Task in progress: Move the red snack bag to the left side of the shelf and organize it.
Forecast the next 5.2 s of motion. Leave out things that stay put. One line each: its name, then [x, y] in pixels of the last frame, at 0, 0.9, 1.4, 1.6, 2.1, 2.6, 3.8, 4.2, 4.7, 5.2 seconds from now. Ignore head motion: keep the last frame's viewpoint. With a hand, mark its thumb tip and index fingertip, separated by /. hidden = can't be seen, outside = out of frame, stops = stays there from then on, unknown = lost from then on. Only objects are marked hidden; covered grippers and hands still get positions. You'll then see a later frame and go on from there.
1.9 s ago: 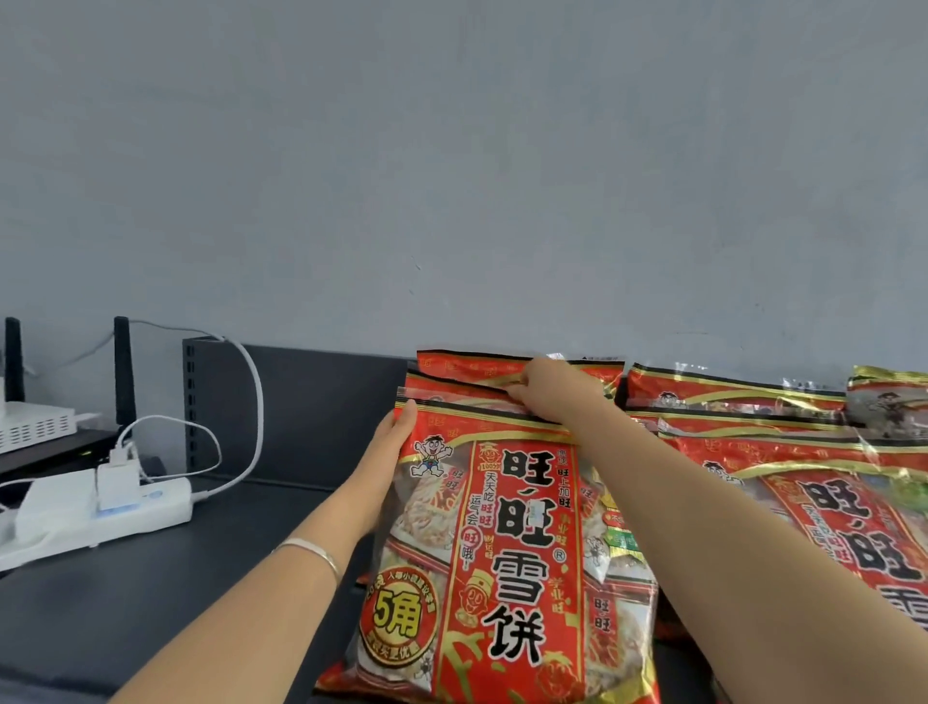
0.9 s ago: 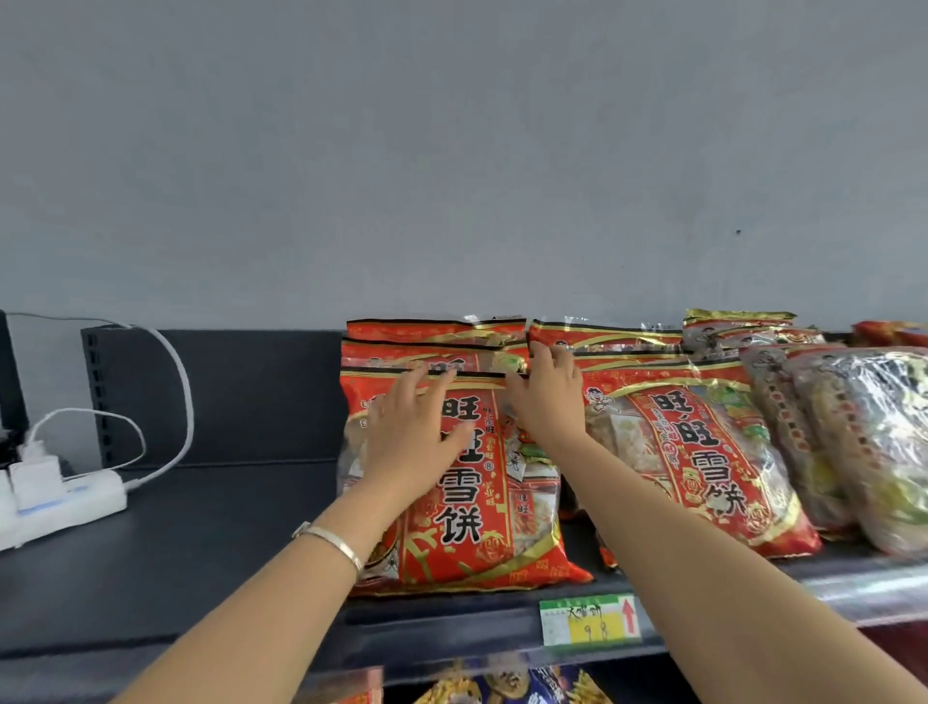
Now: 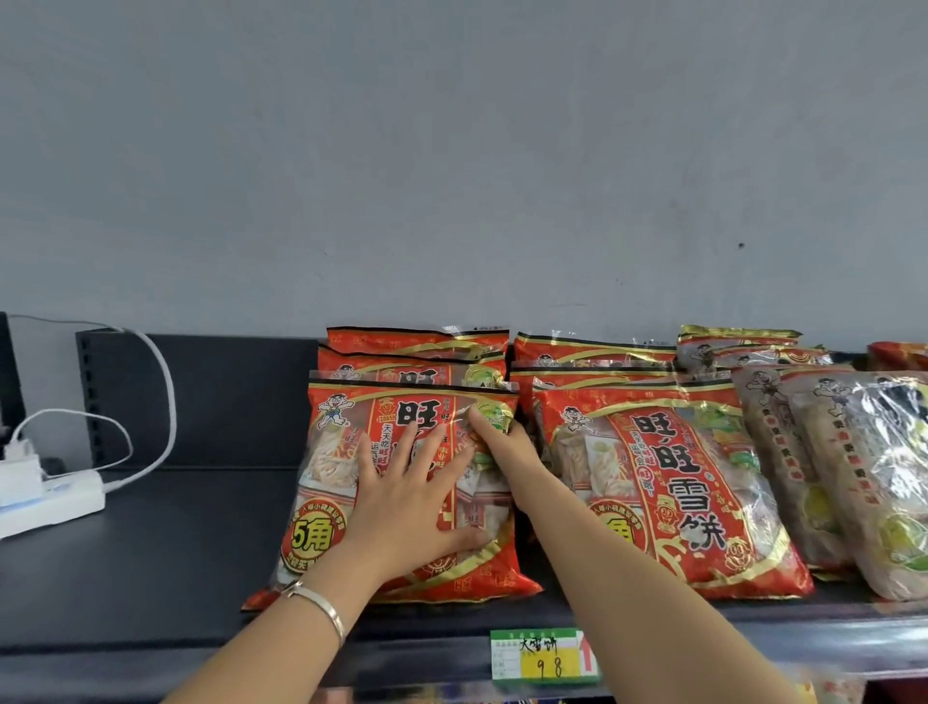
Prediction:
red rice cracker bag: [406, 491] [382, 493] [376, 489] [369, 493] [347, 484] stops
red rice cracker bag: [674, 486] [674, 486] [674, 486] [674, 486] [660, 495] [677, 495] [657, 503] [647, 506] [651, 493] [651, 493]
red rice cracker bag: [594, 376] [594, 376] [594, 376] [594, 376] [594, 376] [594, 376] [662, 379] [566, 381] [590, 381] [589, 388]
left hand: [493, 529]/[469, 432] [458, 498]/[434, 414] [453, 500]/[430, 419] [472, 478]/[453, 412] [634, 483]/[546, 429] [652, 498]/[564, 454] [608, 415]/[573, 366] [614, 427]/[567, 383] [574, 369]/[558, 344] [569, 338]/[560, 324]
right hand: [460, 399]/[482, 416] [430, 407]/[449, 397] [436, 402]/[490, 386] [463, 397]/[502, 359] [695, 440]/[744, 425] [737, 478]/[752, 476] [579, 377]/[578, 386] [582, 366]/[600, 388] [601, 363]/[606, 360] [615, 346]/[608, 334]

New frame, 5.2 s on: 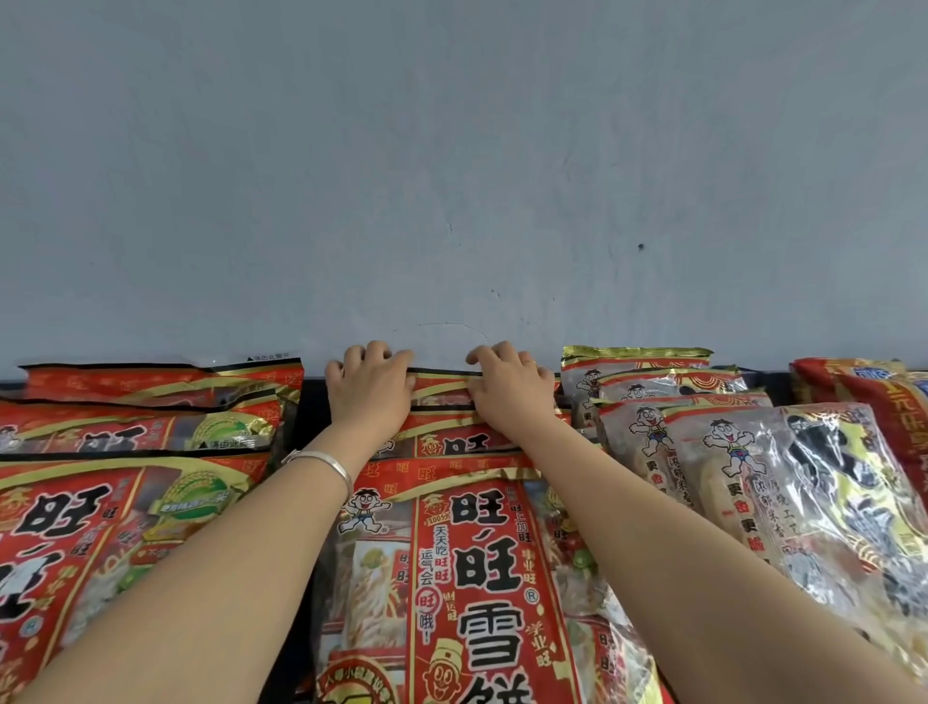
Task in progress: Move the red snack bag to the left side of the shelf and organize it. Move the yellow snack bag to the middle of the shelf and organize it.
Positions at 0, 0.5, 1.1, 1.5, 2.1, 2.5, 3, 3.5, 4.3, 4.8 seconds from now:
clear and white rice cracker bag: [812, 523] [812, 523] [812, 523] [785, 562] [760, 549] [773, 557] [766, 547] [766, 547] [779, 564] [748, 554]
left hand: [413, 368]/[409, 350] [394, 369]/[386, 367] [610, 388]/[591, 348] [768, 427]/[646, 377] [834, 497]/[685, 473] [707, 408]/[634, 397] [584, 382]/[547, 403] [624, 367]/[660, 391] [808, 415]/[704, 406] [772, 473]/[677, 418]
right hand: [475, 376]/[471, 360] [454, 380]/[457, 379] [646, 363]/[642, 340] [827, 409]/[871, 377] [878, 487]/[859, 475] [820, 406]/[798, 377] [678, 373]/[656, 361] [675, 383]/[676, 379] [746, 399]/[774, 416] [747, 399]/[728, 380]

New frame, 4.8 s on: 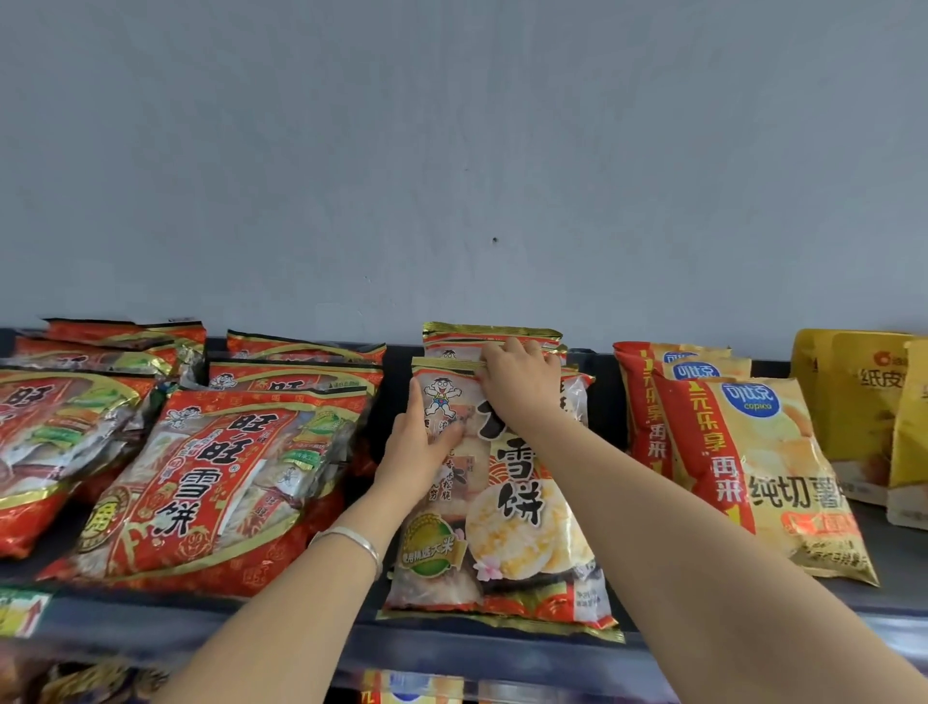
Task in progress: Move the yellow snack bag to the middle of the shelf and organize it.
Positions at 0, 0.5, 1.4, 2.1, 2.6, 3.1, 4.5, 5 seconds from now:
clear and white rice cracker bag: [496, 494] [502, 484] [474, 469] stops
yellow and red potato chip bag: [768, 472] [768, 472] [739, 474] [750, 485] stops
left hand: [466, 417]/[413, 372] [502, 406]/[485, 362] [747, 477]/[682, 428] [630, 335]/[638, 343] [620, 345]/[641, 371] [613, 340]/[635, 355] outside outside
right hand: [480, 363]/[487, 349] [541, 382]/[550, 353] [789, 453]/[818, 443] [707, 328]/[695, 316] [652, 337]/[645, 337] [645, 336]/[636, 323] outside outside

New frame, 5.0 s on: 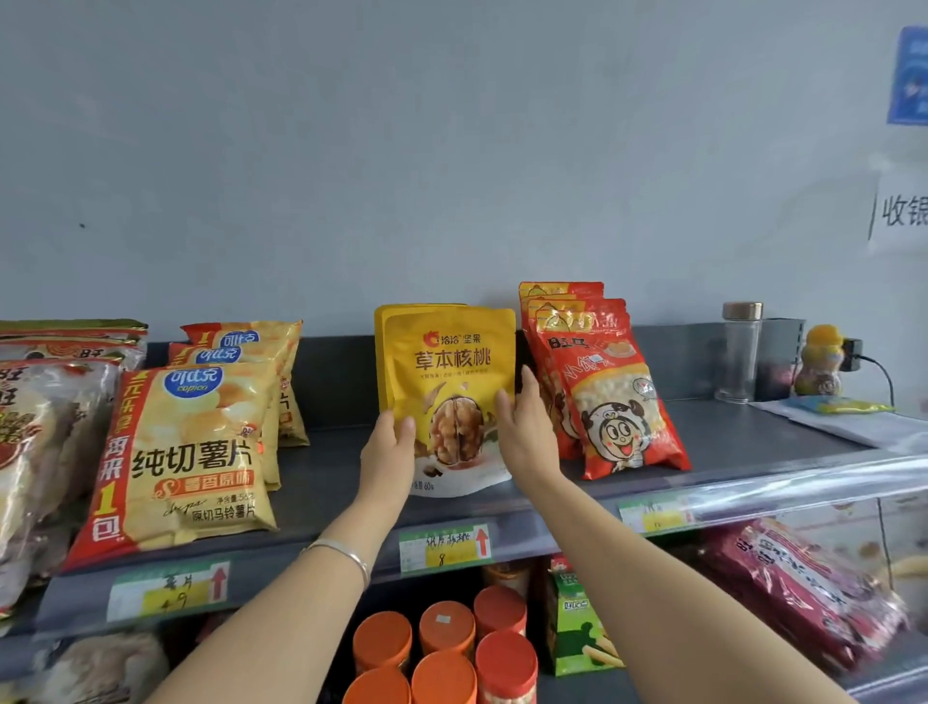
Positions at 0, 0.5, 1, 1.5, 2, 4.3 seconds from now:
left hand: [407, 412]/[415, 412] [395, 412]/[385, 397] [417, 432]/[403, 422] [404, 432]/[384, 408] [380, 352]/[364, 339] [368, 293]/[402, 322]
right hand: [499, 389]/[520, 368] [506, 400]/[499, 419] [519, 410]/[512, 430] [505, 412]/[505, 443] [511, 349]/[477, 366] [459, 280]/[452, 303]

